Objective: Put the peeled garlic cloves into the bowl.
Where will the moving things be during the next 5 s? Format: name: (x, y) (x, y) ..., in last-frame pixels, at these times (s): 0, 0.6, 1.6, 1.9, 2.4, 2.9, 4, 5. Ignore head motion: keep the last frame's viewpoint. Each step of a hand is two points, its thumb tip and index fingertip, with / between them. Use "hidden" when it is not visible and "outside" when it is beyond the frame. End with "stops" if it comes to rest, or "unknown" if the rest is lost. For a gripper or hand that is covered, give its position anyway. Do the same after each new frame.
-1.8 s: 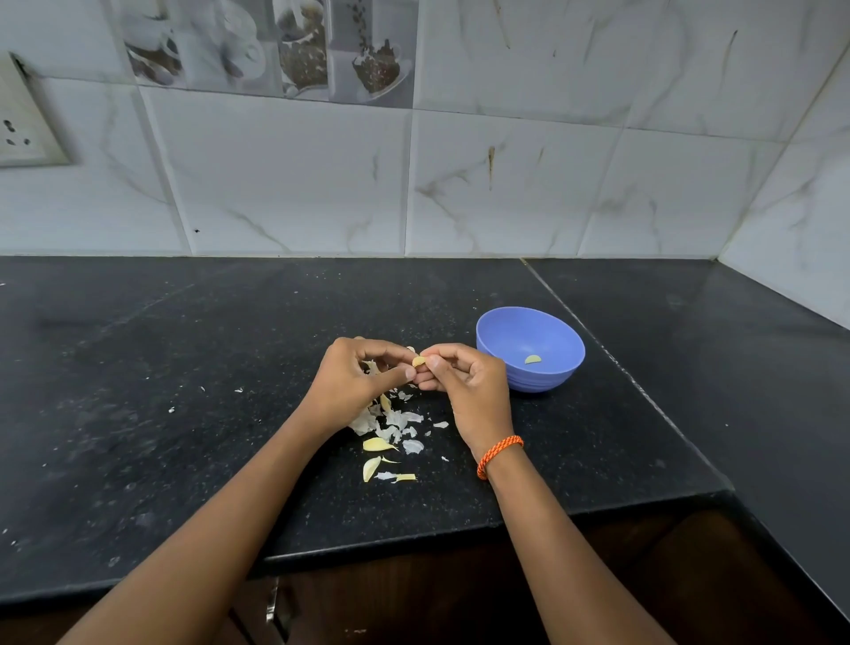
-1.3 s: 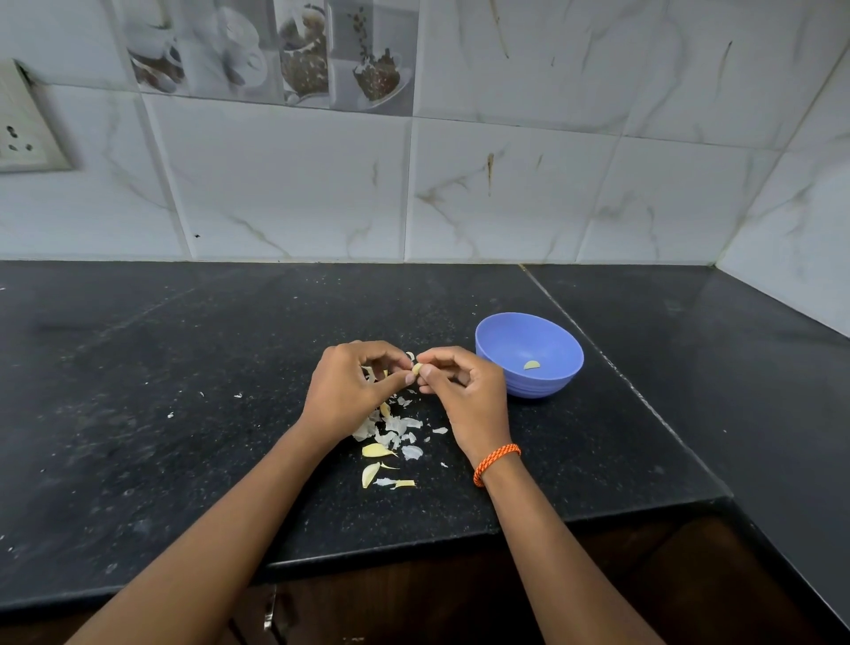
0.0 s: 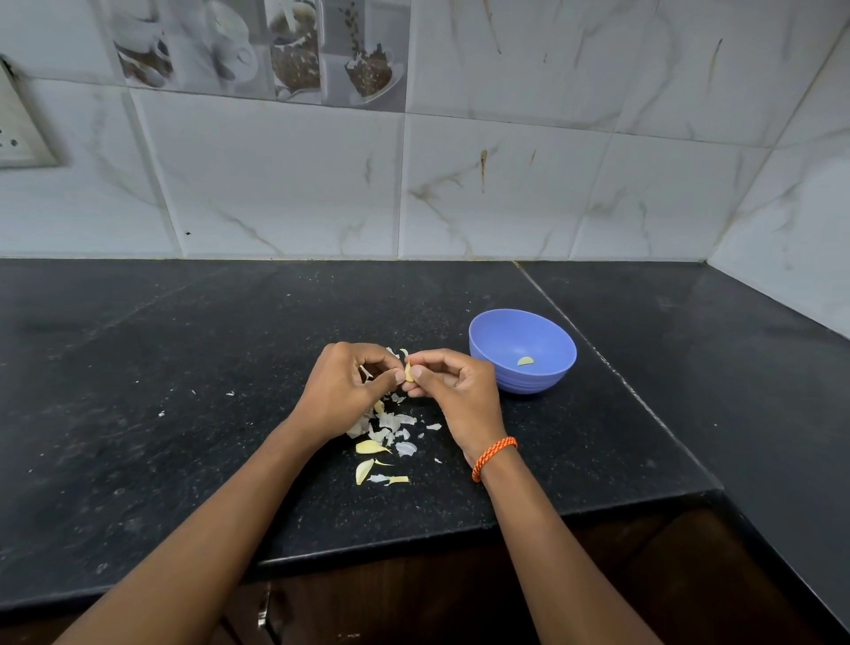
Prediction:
left hand: (401, 371)/(403, 380) (402, 372)/(395, 383) (391, 367)/(410, 361) (404, 366)/(405, 359) (402, 360)/(406, 369) (400, 362)/(402, 368) (401, 367)/(395, 375) (392, 361)/(399, 369)

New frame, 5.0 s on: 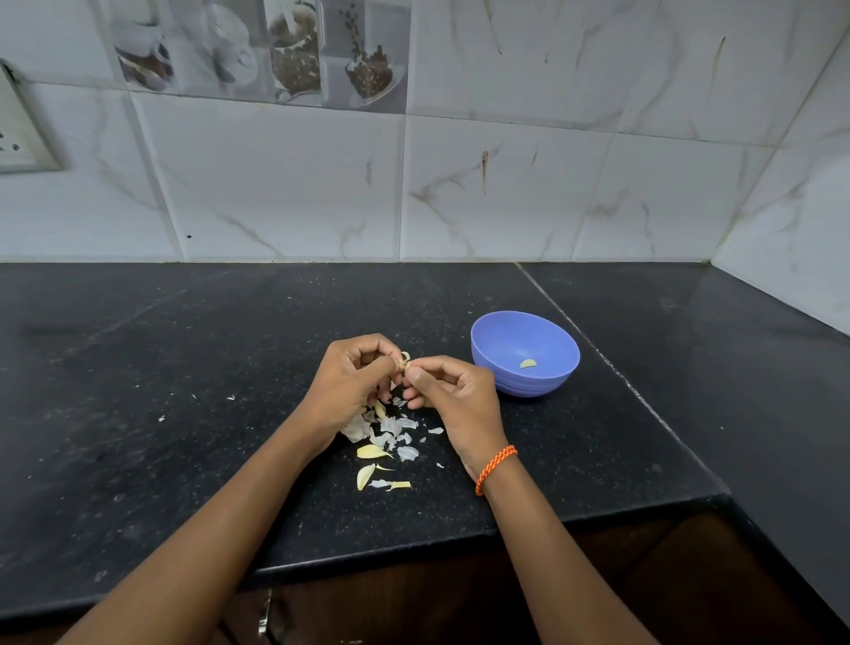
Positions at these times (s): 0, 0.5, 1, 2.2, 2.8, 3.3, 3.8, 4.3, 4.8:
small garlic clove: (404, 367) (407, 365) (424, 361) (412, 367) (424, 349) (503, 346) (504, 355) (505, 365) (505, 365)
left hand: (393, 364)/(400, 372) (396, 365)/(402, 371) (390, 368)/(393, 382) (413, 363)/(411, 344) (411, 373)/(411, 341) (391, 353)/(409, 335) (380, 356)/(411, 348) (362, 357)/(382, 354) (373, 357)/(390, 359)
right hand: (414, 372)/(407, 366) (417, 370)/(415, 362) (431, 359)/(432, 351) (418, 370)/(419, 365) (431, 349)/(434, 357) (529, 342)/(505, 336) (480, 338)/(463, 330) (400, 401)/(394, 397) (390, 377)/(389, 373)

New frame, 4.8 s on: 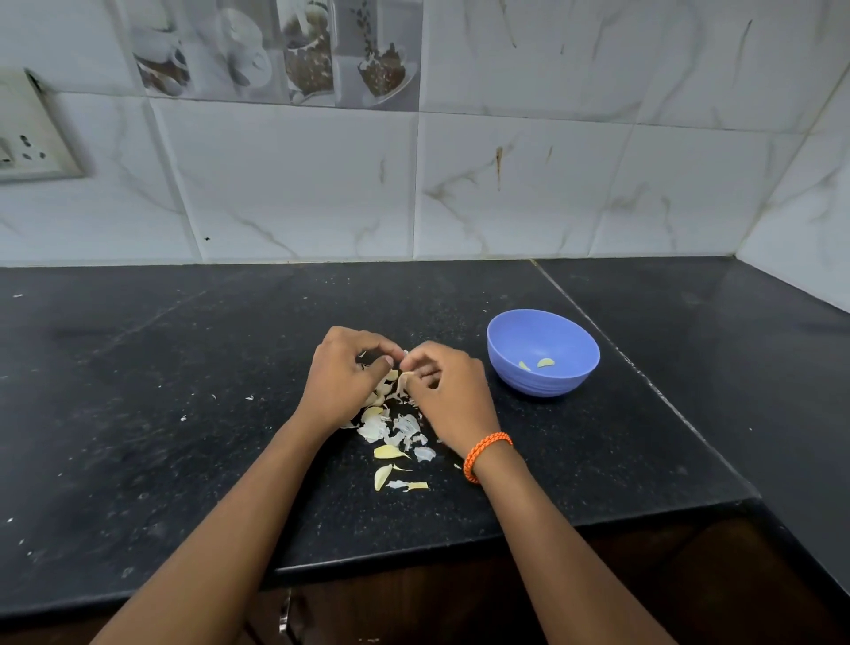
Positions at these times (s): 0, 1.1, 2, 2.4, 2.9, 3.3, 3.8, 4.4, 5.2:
pale yellow garlic clove: (402, 380) (420, 371) (452, 364) (445, 385) (445, 386) (442, 390) (437, 395) (440, 369) (430, 370)
left hand: (389, 357)/(406, 360) (416, 361)/(414, 378) (413, 370)/(426, 360) (430, 385)/(412, 391) (425, 395)/(447, 379) (417, 386)/(426, 374) (413, 373)/(425, 372) (417, 374)/(427, 368) (429, 373)/(431, 370)
right hand: (406, 377)/(404, 373) (430, 372)/(419, 353) (457, 363)/(454, 357) (449, 383)/(443, 378) (455, 384)/(444, 379) (441, 391)/(431, 391) (451, 391)/(440, 397) (450, 361)/(445, 361) (443, 372)/(438, 367)

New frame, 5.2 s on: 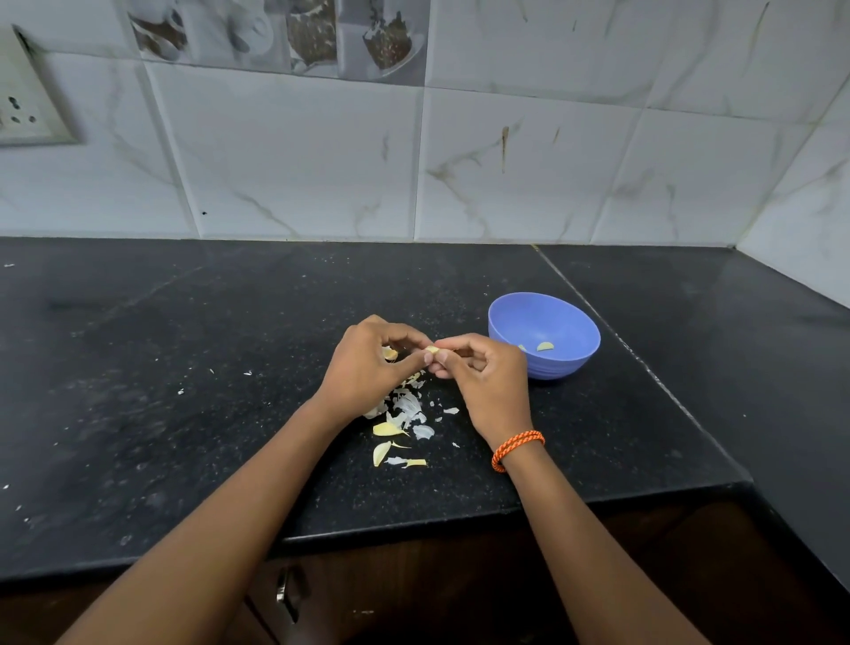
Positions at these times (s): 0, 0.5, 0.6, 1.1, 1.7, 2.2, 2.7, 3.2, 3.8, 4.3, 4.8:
pale yellow garlic clove: (432, 350) (434, 355) (433, 356) (432, 352) (432, 359) (430, 350) (440, 347) (450, 343) (448, 344) (441, 343) (433, 347)
left hand: (430, 352)/(432, 349) (430, 361)/(432, 360) (431, 364)/(433, 362) (429, 358)/(426, 353) (430, 355)/(428, 358) (423, 347)/(424, 353) (431, 360)/(417, 354) (424, 359)/(416, 358) (429, 360)/(432, 351) (431, 347)/(430, 348) (427, 350)/(423, 353)
right hand: (444, 352)/(439, 347) (446, 358)/(441, 354) (446, 358)/(440, 357) (443, 353)/(442, 346) (444, 354)/(438, 338) (436, 357)/(434, 348) (442, 355)/(451, 326) (450, 350)/(453, 335) (448, 349)/(450, 335) (438, 347)/(449, 341) (438, 354)/(444, 347)

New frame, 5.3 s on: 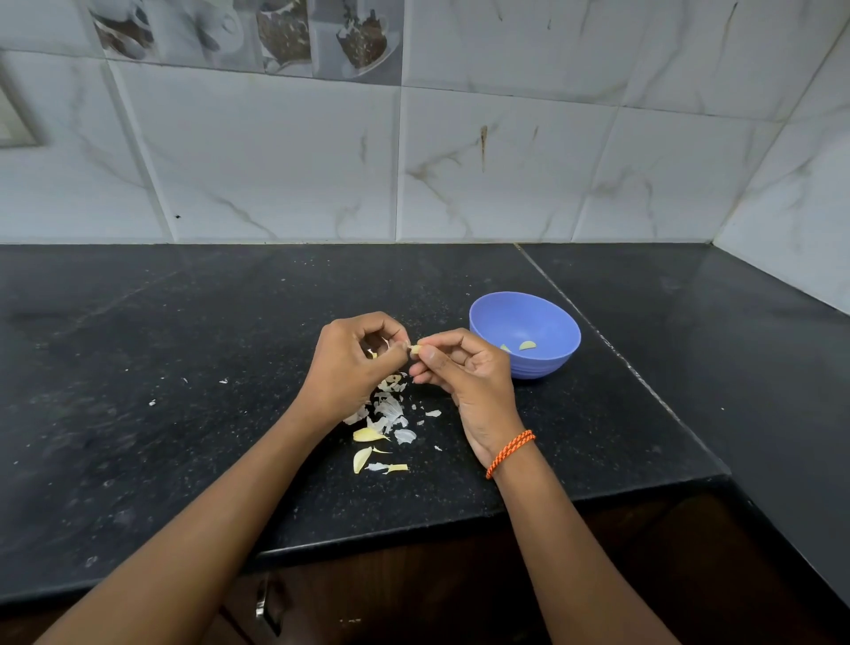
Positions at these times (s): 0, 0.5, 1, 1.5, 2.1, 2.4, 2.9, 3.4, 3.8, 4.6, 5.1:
left hand: (404, 344)/(407, 349) (391, 340)/(418, 335) (410, 346)/(413, 349) (406, 343)/(409, 347) (405, 341)/(414, 323) (401, 341)/(412, 337) (413, 357)/(420, 357) (401, 344)/(405, 351) stops
right hand: (425, 351)/(423, 347) (435, 347)/(431, 336) (420, 356)/(421, 345) (416, 358)/(415, 347) (412, 364)/(428, 345) (428, 359)/(431, 332) (415, 361)/(437, 321) (417, 353)/(418, 340) (429, 349)/(426, 341) (433, 347)/(430, 341) (428, 349)/(420, 342)

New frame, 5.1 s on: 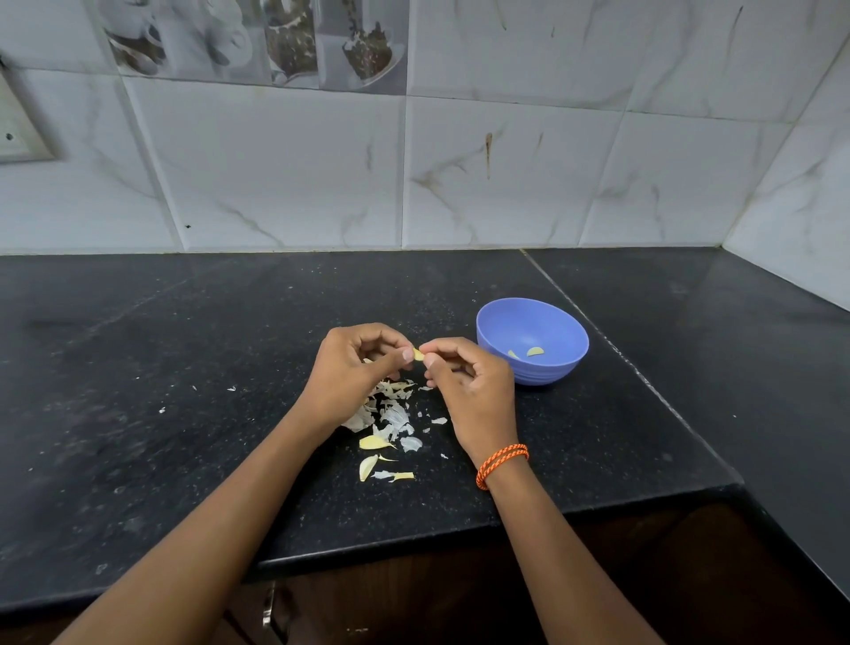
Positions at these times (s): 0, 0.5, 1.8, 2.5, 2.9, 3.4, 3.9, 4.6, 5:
right hand: (433, 356)/(425, 349) (431, 358)/(431, 347) (436, 358)/(430, 351) (427, 362)/(430, 354) (430, 357)/(430, 351) (427, 358)/(423, 345) stops

